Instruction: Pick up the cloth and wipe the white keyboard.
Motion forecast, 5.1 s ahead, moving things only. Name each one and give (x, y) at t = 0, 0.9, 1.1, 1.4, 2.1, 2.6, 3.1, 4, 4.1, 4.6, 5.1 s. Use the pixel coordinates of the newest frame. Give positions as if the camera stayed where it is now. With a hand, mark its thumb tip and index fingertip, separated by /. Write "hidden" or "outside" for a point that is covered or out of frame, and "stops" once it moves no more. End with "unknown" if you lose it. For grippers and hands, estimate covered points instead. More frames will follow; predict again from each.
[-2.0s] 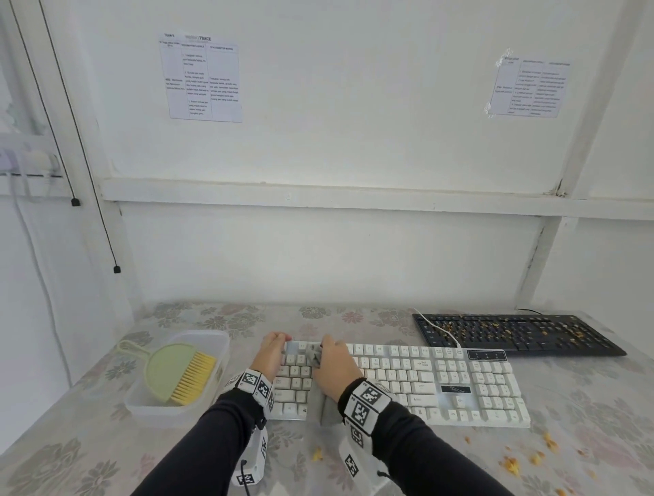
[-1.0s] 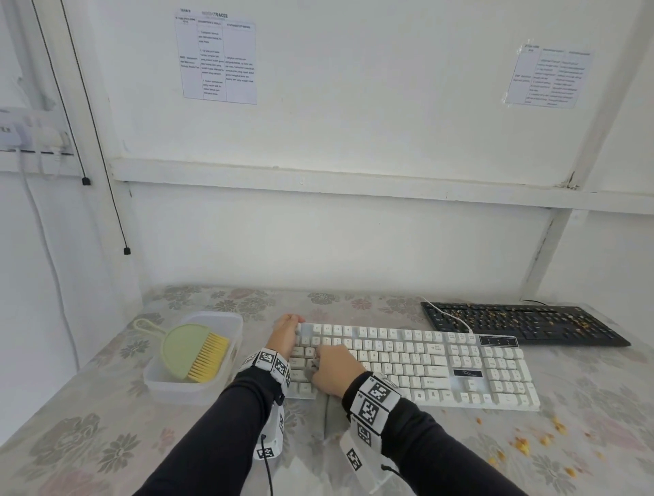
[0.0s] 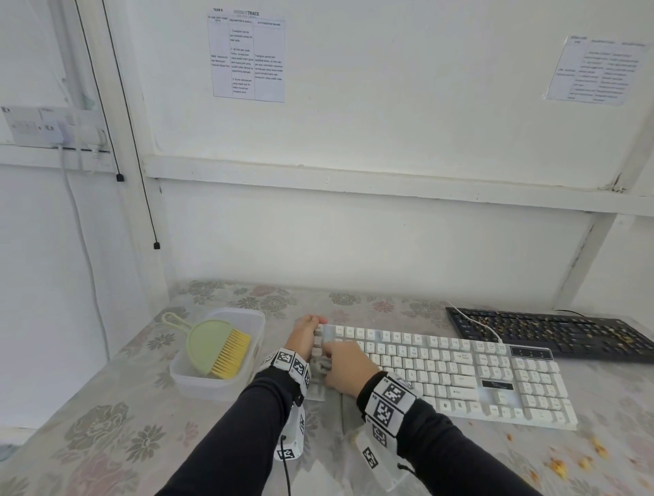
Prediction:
grey cloth: (323, 365) (314, 341) (312, 372) (313, 398) (306, 388) (368, 420) (414, 413) (437, 408) (475, 412) (464, 406) (598, 415)
left hand: (314, 320)/(327, 326) (315, 325)/(321, 339) (313, 325)/(326, 328) stops
right hand: (328, 366)/(329, 366) (323, 347)/(313, 342) (322, 358)/(307, 358) (322, 389)/(304, 386) (323, 389)/(308, 383) (376, 409)/(358, 409) (424, 404)/(403, 403) (446, 401)/(436, 404) (478, 404)/(481, 420) (470, 403)/(474, 419) (593, 407)/(610, 420)

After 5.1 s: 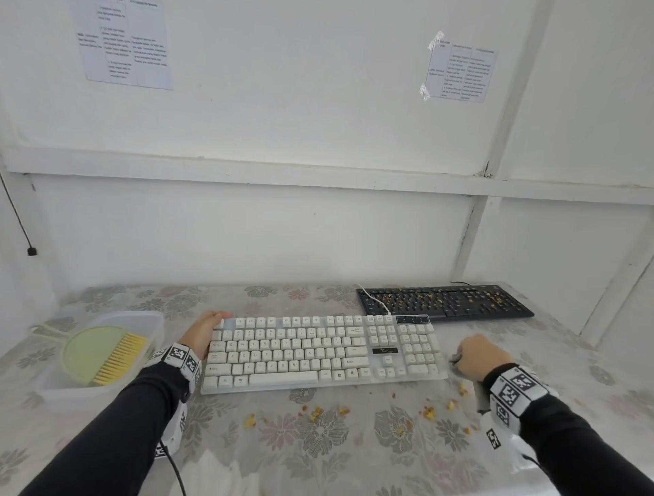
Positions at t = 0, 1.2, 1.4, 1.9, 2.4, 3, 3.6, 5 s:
grey cloth: (458, 364) (228, 303) (234, 307) (281, 308) (360, 311) (420, 313) (426, 320) (398, 363)
left hand: (219, 316)/(229, 319) (222, 318)/(230, 312) (222, 319)/(235, 314) (220, 320)/(229, 320) (220, 319)/(228, 319) (220, 318)/(229, 318) (219, 319)/(229, 319) (214, 338)/(217, 329)
right hand: (456, 358)/(464, 366) (241, 299)/(222, 302) (245, 299)/(228, 305) (295, 297)/(281, 316) (367, 301)/(355, 312) (435, 307)/(426, 317) (433, 324)/(430, 315) (398, 348)/(398, 352)

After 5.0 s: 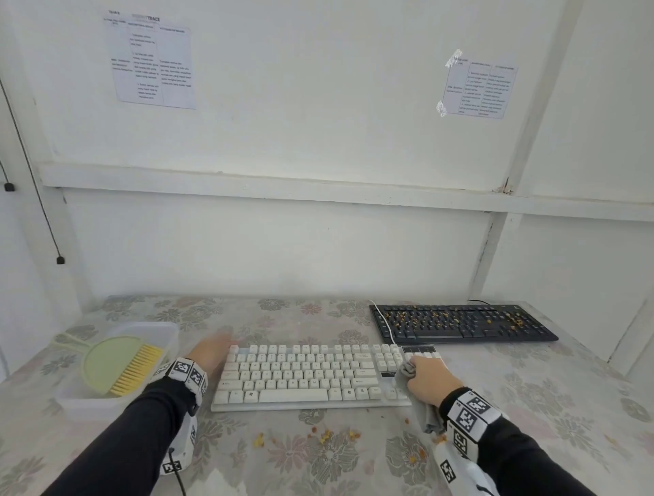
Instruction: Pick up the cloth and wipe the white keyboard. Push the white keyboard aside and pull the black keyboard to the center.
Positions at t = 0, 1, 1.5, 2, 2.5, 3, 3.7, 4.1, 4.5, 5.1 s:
grey cloth: (412, 387) (361, 368) (170, 330) (146, 377) (129, 376) (123, 356) stops
white keyboard: (332, 375) (332, 375) (332, 375) (332, 375) (332, 375) (332, 375) (330, 377) (337, 375) (325, 369) (306, 325)
green brush with yellow bristles: (120, 365) (120, 365) (120, 365) (105, 365) (87, 363) (105, 362) (91, 361) stops
left hand: (226, 351)/(229, 342) (232, 408)/(236, 362) (115, 358)/(99, 340) (68, 409)/(104, 356) (66, 412)/(111, 359) (96, 407)/(106, 367) (245, 376)/(218, 336) (251, 414)/(227, 357) (232, 404)/(215, 353) (226, 355)/(207, 314)
right hand: (412, 371)/(412, 376) (352, 342)/(361, 350) (167, 308)/(175, 310) (138, 334)/(152, 335) (112, 346)/(123, 357) (223, 335)/(225, 335) (395, 403)/(419, 356) (427, 416)/(439, 356) (411, 393)/(427, 338) (378, 343)/(396, 300)

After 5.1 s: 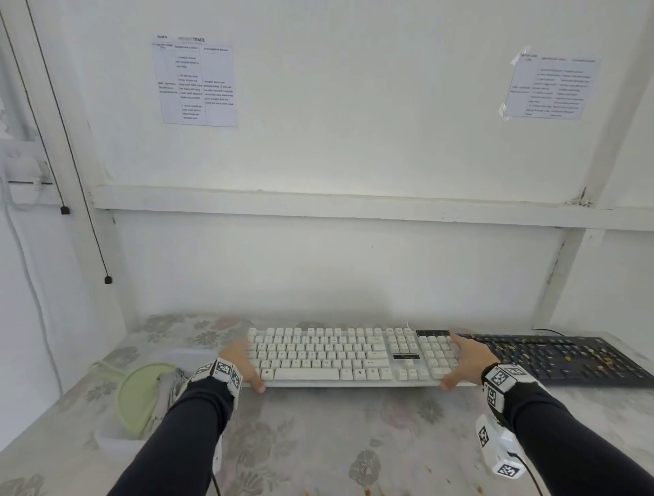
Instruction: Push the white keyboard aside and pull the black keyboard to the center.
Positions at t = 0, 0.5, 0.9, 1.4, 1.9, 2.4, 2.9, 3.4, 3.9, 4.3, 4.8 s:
white keyboard: (352, 357) (326, 343) (313, 345) stops
black keyboard: (552, 360) (552, 360) (552, 360) (552, 360) (552, 360) (552, 360) (538, 360) (518, 360) stops
left hand: (266, 390)/(246, 341) (239, 366)/(230, 322) (227, 366)/(220, 315) (228, 365)/(215, 314) (231, 371)/(218, 326) (232, 356)/(220, 318) (298, 334)/(275, 318) (475, 374)/(426, 333) (470, 385)/(423, 338) (467, 386)/(423, 339) (447, 382)/(405, 332)
right hand: (436, 384)/(454, 331) (395, 361)/(412, 322) (378, 361)/(395, 329) (379, 368)/(398, 333) (371, 362)/(400, 324) (376, 363)/(400, 326) (426, 355)/(427, 328) (576, 380)/(572, 340) (629, 393)/(641, 354) (636, 397)/(626, 358) (638, 412)/(629, 374)

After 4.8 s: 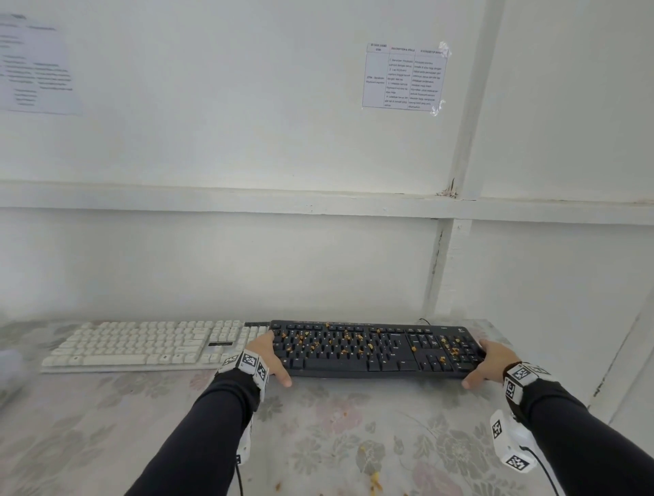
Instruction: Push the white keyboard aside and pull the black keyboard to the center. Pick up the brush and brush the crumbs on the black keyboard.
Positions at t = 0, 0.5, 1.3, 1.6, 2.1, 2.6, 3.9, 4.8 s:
black keyboard: (376, 349) (267, 400) (205, 451) (212, 441) (208, 443) (212, 442) (155, 435) (155, 435)
left hand: (291, 377)/(266, 328) (161, 441)/(148, 369) outside/(90, 417) outside/(101, 416) outside/(105, 412) (91, 490)/(99, 408) outside outside

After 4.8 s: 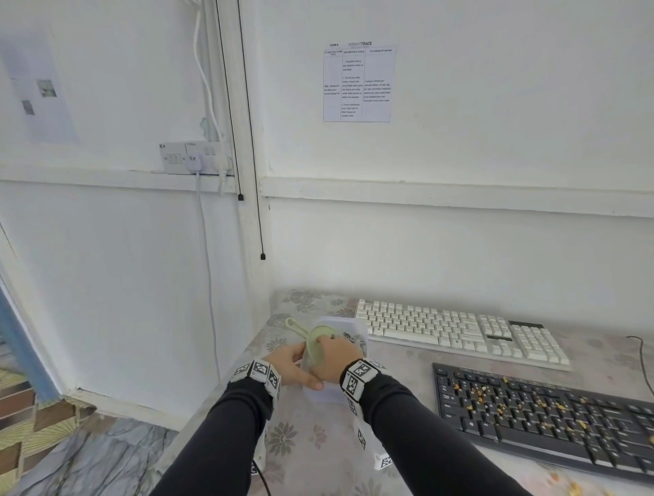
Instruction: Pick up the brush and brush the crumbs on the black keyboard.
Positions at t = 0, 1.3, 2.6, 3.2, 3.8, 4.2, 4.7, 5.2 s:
black keyboard: (560, 417) (613, 437) (595, 427) (595, 424) (604, 423) (608, 424) (603, 424) (588, 423)
green brush with yellow bristles: (318, 345) (560, 357) (515, 334) (557, 347) (562, 355) (552, 342) outside outside
left hand: (319, 390)/(319, 348) (462, 379)/(423, 364) (428, 363)/(423, 364) (427, 354)/(438, 365) (432, 349)/(445, 354) (431, 348)/(445, 352) (428, 351)/(439, 356) (429, 350)/(439, 357)
right hand: (313, 367)/(322, 346) (568, 351)/(582, 344) (531, 334)/(528, 318) (575, 346)/(559, 317) (582, 356)/(566, 331) (572, 342)/(556, 321) outside outside

